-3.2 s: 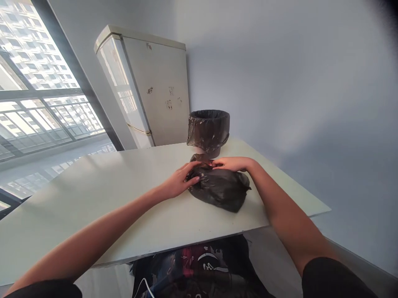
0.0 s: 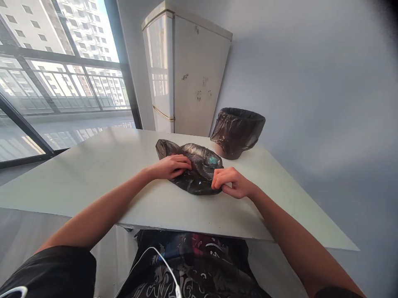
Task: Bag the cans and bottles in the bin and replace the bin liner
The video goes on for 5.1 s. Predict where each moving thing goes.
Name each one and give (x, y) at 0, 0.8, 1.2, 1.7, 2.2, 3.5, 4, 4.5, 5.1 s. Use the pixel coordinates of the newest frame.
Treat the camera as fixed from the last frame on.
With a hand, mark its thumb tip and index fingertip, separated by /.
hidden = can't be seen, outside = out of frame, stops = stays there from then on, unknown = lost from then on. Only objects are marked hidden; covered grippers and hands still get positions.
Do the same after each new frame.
clear bottle with teal cap: hidden (210, 163) (210, 163) (209, 165) (226, 157) hidden (122, 130) stops
orange soda can: hidden (193, 171) (193, 171) (193, 171) (193, 171) (193, 171) (193, 171) (194, 172) (204, 167)
left hand: (184, 168)/(191, 171) (179, 161)/(190, 160) (186, 172)/(197, 167) (188, 177)/(197, 168) (186, 163)/(197, 155) unknown
right hand: (220, 186)/(220, 194) (224, 171)/(212, 155) (218, 180)/(199, 174) (215, 180)/(202, 181) (247, 153)/(246, 146) (209, 176)/(202, 172) (206, 178)/(198, 175) (202, 176)/(186, 172) (202, 181)/(204, 161)

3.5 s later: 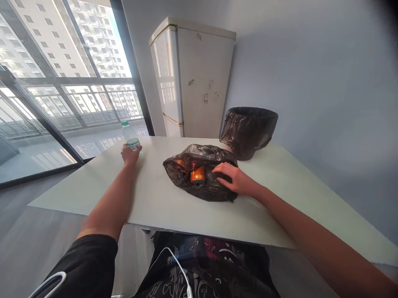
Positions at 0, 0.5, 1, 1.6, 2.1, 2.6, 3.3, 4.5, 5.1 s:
loose black plastic bag: (201, 172) (202, 173) (204, 173) (205, 176) (206, 175) (204, 173) (202, 172) (210, 171) (210, 172)
orange soda can: (198, 175) (198, 175) (203, 175) (209, 170) (207, 170) (170, 136) (160, 148) stops
right hand: (219, 179)/(212, 174) (217, 180)/(207, 177) (213, 178)/(197, 175) (212, 183)/(212, 164) (211, 183)/(212, 159) (215, 177)/(209, 168) (216, 177)/(210, 171) (222, 170)/(223, 168) (223, 172)/(225, 171)

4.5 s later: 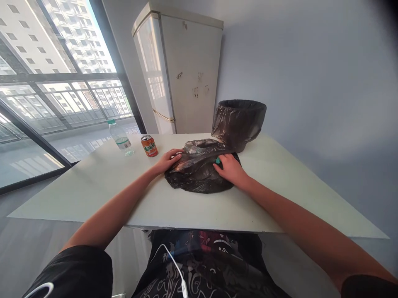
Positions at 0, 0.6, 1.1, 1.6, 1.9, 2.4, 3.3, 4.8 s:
loose black plastic bag: (201, 166) (202, 167) (200, 168) (205, 174) (203, 176) (203, 176) (203, 176) (202, 172)
clear bottle with teal cap: (217, 161) (215, 164) (216, 160) (219, 162) (199, 163) (191, 162) (135, 138) (102, 152)
left hand: (182, 155)/(185, 153) (181, 154)/(182, 155) (178, 153)/(180, 152) (185, 154)/(188, 151) (174, 153)/(195, 158) (178, 169)/(197, 160) (132, 128)/(129, 122) (114, 127)/(103, 121)
right hand: (215, 164)/(215, 162) (216, 166)/(217, 165) (215, 163)/(214, 156) (242, 142)/(237, 142) (230, 146)/(227, 144) (223, 156)/(217, 140) (213, 164)/(208, 158) (208, 171)/(210, 178)

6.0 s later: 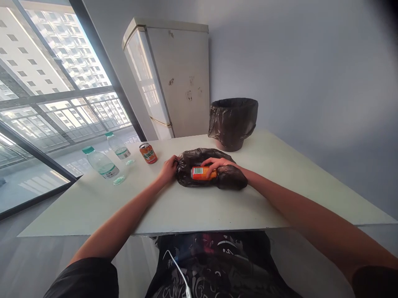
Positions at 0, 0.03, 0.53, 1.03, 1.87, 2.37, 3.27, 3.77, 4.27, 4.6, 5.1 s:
loose black plastic bag: (210, 168) (210, 168) (209, 175) (209, 175) (210, 192) (210, 191) (213, 195) (208, 199) (212, 203) (214, 195) (210, 185)
orange soda can: (203, 173) (204, 172) (202, 171) (195, 169) (163, 166) (149, 165) stops
left hand: (176, 163)/(179, 163) (176, 163)/(179, 163) (198, 179)/(200, 163) (198, 182)/(198, 157) unknown
right hand: (211, 176)/(209, 180) (211, 174)/(209, 179) (207, 178)/(201, 168) (206, 187)/(200, 154) (214, 181)/(208, 177) (214, 181)/(208, 177) (221, 156)/(219, 154) (233, 149)/(223, 173) (211, 178)/(209, 177) (221, 162)/(216, 157) (221, 148)/(221, 148)

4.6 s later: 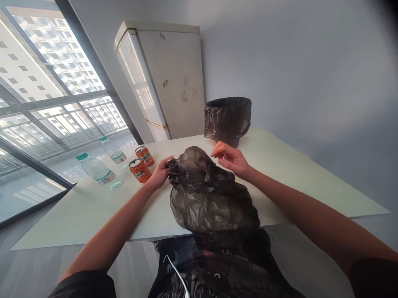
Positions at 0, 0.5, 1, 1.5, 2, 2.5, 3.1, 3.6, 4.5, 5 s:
loose black plastic bag: (211, 195) (206, 186) (198, 185) (195, 201) (211, 181) (185, 138) (222, 121) (238, 97) (265, 80) (202, 131)
left hand: (179, 169)/(177, 168) (173, 167)/(172, 154) (149, 151)/(161, 152) (191, 167)/(191, 146) (224, 132)/(212, 141) (167, 130)/(173, 138) (198, 137)/(197, 140) (200, 142)/(191, 135) (200, 130)/(188, 143) (222, 124)/(207, 149)
right hand: (217, 162)/(211, 158) (216, 149)/(217, 148) (226, 149)/(222, 149) (200, 169)/(199, 170) (215, 115)/(245, 108) unknown

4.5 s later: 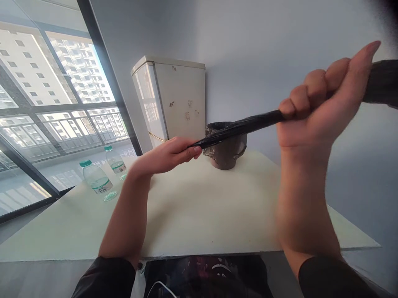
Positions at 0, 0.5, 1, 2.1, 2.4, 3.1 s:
loose black plastic bag: (255, 123) (206, 152) (213, 134) (241, 124) (238, 126) (227, 144)
left hand: (204, 151)/(192, 161) (223, 149)/(209, 168) (200, 156)/(193, 159) (225, 152)/(205, 165) (223, 151)/(203, 164) (223, 157)/(203, 169)
right hand: (382, 30)/(338, 98) (205, 133)/(210, 139) (233, 102)/(238, 102) (255, 75)/(234, 123) (237, 85)/(233, 117) (262, 76)/(239, 114)

